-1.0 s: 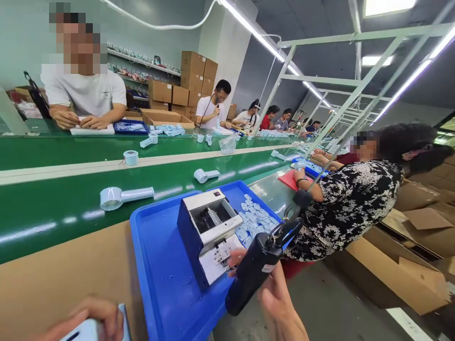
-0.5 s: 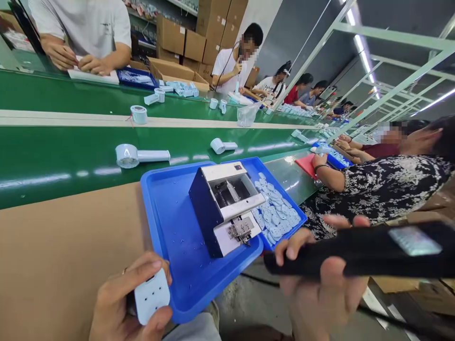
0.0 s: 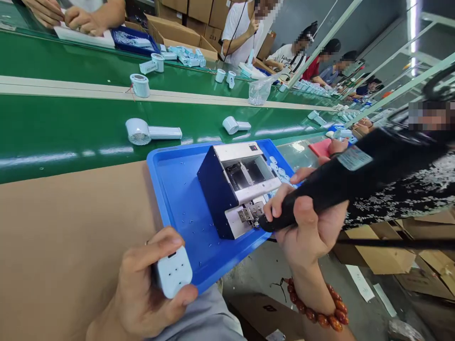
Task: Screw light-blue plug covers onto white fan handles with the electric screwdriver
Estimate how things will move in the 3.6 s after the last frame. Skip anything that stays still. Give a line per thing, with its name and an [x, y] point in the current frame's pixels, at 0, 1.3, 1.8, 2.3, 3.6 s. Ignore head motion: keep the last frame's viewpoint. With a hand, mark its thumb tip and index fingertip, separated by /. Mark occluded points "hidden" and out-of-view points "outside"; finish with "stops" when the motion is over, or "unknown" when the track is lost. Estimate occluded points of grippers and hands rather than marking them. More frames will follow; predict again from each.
black electric screwdriver: [348, 175] hidden hidden [338, 203] [337, 234]
white fan handle: [169, 270] [161, 281] [161, 278] [168, 273] [167, 276]
left hand: [195, 281]/[189, 243] [199, 279]/[183, 254] [200, 292]/[184, 252] [200, 285]/[189, 249] [200, 288]/[182, 251]

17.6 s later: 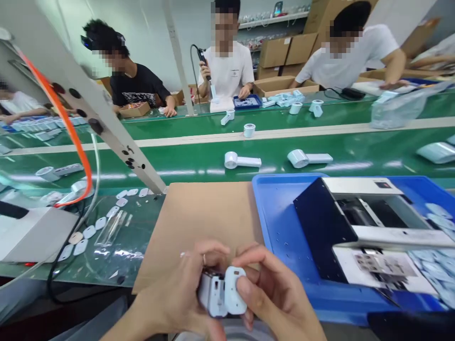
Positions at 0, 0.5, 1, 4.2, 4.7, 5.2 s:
black electric screwdriver: [419, 246] [419, 246] outside hidden hidden outside
white fan handle: [213, 294] [288, 280] [289, 258] [277, 267] [283, 264] [297, 256]
light-blue plug cover: hidden [296, 286] [294, 262] [295, 269] [299, 268] [302, 260]
left hand: outside/[226, 254] outside/[305, 268] [318, 282]/[304, 250] [322, 296]/[303, 255] [321, 298]/[305, 250] [319, 285]/[317, 247]

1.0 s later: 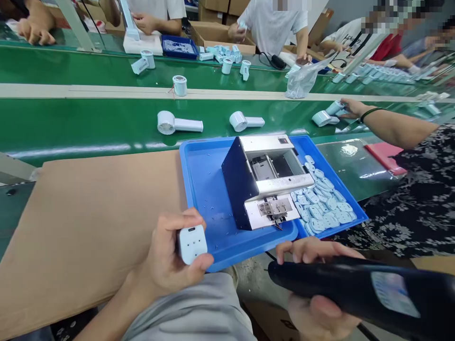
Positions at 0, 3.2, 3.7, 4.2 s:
black electric screwdriver: [363, 289] hidden hidden [412, 190]
white fan handle: [188, 242] [179, 254] [185, 248] [194, 238]
left hand: [215, 257]/[204, 228] [211, 279]/[203, 233] [216, 273]/[207, 226] [214, 262]/[215, 221]

